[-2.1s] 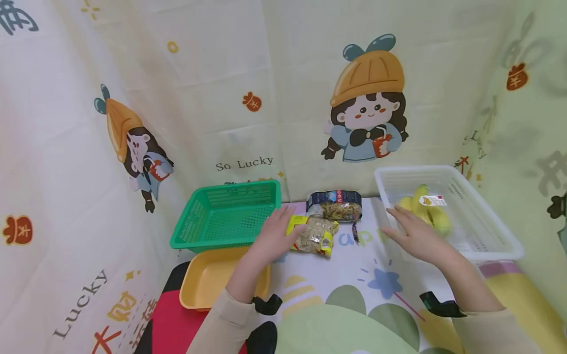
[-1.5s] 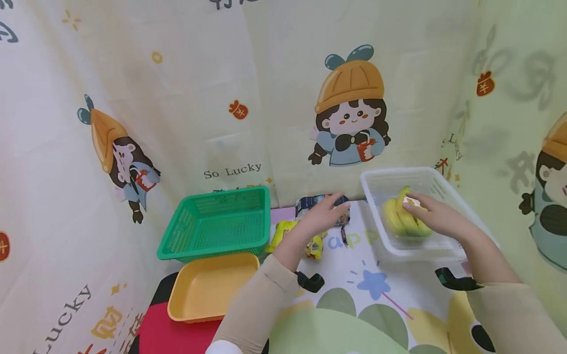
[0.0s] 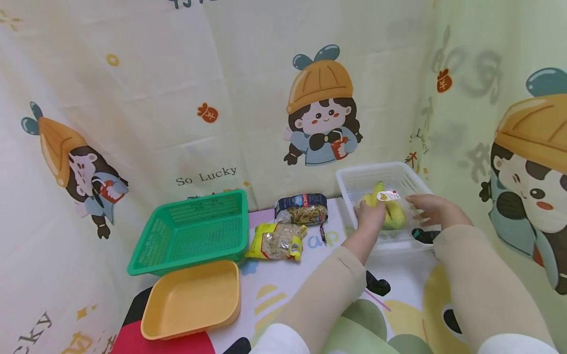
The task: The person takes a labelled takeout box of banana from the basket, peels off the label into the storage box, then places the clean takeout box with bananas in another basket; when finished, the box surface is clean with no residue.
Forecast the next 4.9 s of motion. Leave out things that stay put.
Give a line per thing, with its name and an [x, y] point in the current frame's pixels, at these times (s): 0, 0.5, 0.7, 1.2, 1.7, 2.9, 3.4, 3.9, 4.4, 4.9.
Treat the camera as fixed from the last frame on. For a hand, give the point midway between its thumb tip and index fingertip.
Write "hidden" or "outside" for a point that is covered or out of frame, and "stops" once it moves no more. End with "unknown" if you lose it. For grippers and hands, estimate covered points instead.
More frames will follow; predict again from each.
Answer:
clear plastic takeout box of bananas: [385, 209] [386, 208] [386, 206] [387, 192] [377, 191] [313, 217] [308, 231] [306, 238] [309, 238] [310, 226]
white banana sticker label: [389, 196] [390, 195] [390, 193] [392, 176] [383, 177] [315, 201] [312, 216] [311, 224] [314, 225] [316, 215]
left hand: [373, 204] [373, 208] [374, 209] [374, 197] [359, 194] [283, 220] [275, 230] [272, 237] [269, 233] [254, 229]
right hand: [413, 199] [413, 202] [413, 197] [419, 179] [408, 184] [354, 197] [336, 183] [325, 196] [330, 198] [346, 198]

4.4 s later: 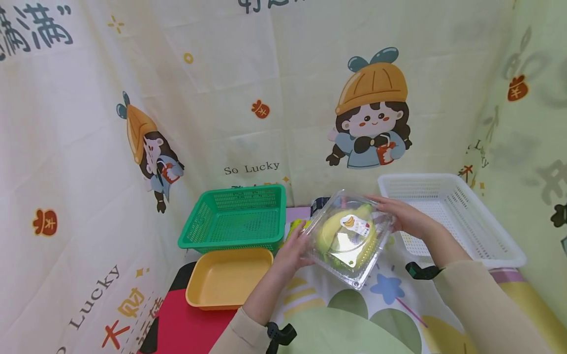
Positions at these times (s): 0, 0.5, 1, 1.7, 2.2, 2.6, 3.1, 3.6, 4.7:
clear plastic takeout box of bananas: [348, 238] [349, 226] [340, 225] [333, 231] [339, 247] [338, 263] [338, 277] [338, 279] [337, 281]
white banana sticker label: [354, 225] [357, 216] [344, 220] [335, 226] [340, 242] [341, 259] [340, 272] [339, 274] [339, 277]
left hand: [307, 228] [293, 222] [294, 221] [290, 224] [292, 232] [292, 244] [296, 254] stops
right hand: [372, 202] [389, 203] [383, 215] [378, 223] [378, 222] unknown

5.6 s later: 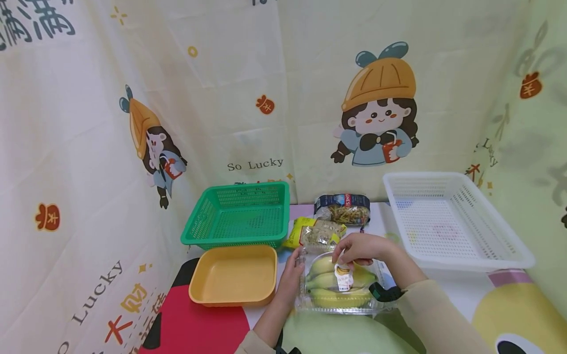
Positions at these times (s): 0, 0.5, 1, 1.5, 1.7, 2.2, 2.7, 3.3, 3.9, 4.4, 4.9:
white banana sticker label: [344, 277] [344, 278] [343, 276] [342, 276] [342, 275] [342, 277] [342, 277] [341, 274] [342, 272] [344, 267] [349, 264]
right hand: [337, 265] [339, 269] [350, 272] [354, 284] [353, 285] [349, 283] [349, 284] [348, 278] [350, 274] [350, 271] [350, 265]

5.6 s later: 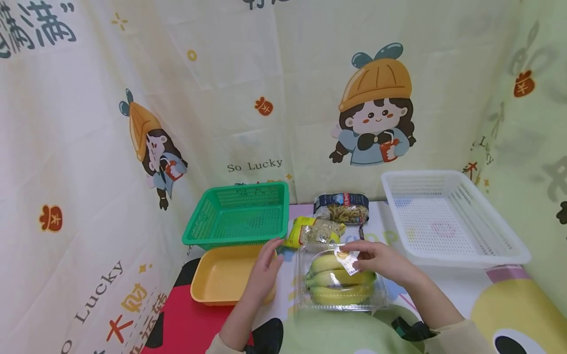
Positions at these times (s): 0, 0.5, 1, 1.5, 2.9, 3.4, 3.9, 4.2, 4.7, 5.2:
white banana sticker label: [347, 260] [348, 258] [347, 255] [340, 244] [248, 248] [240, 258] [235, 262] [235, 265] [236, 270] [241, 268]
left hand: [280, 249] [194, 254] [200, 262] [205, 262] stops
right hand: [347, 259] [348, 257] [348, 254] [340, 244] [247, 249] [238, 260] [235, 265] [234, 267] [236, 269] [239, 262]

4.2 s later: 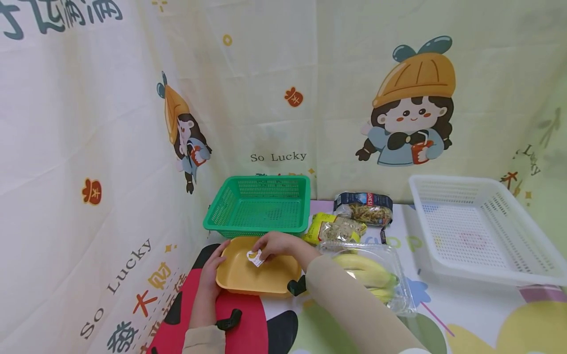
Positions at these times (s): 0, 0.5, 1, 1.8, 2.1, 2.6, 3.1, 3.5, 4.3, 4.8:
left hand: [225, 250] [225, 250] [225, 250] [225, 249] [225, 249] [216, 249] [271, 254] [322, 262] stops
right hand: [254, 260] [255, 262] [259, 255] [304, 239] [347, 240] [393, 252] [402, 254] [402, 255] [398, 259] [399, 261]

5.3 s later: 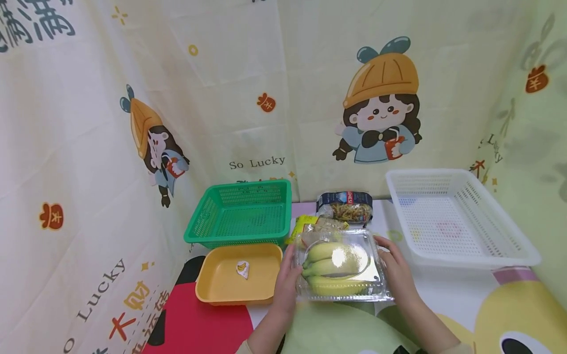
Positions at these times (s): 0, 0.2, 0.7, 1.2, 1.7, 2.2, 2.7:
clear plastic takeout box of bananas: [338, 265] [333, 256] [312, 232] [281, 216] [260, 213] [249, 213] hidden
left hand: [296, 256] [289, 247] [269, 227] [242, 213] [223, 208] [214, 202] unknown
right hand: [379, 244] [374, 233] [352, 211] [319, 198] [292, 196] [274, 196] unknown

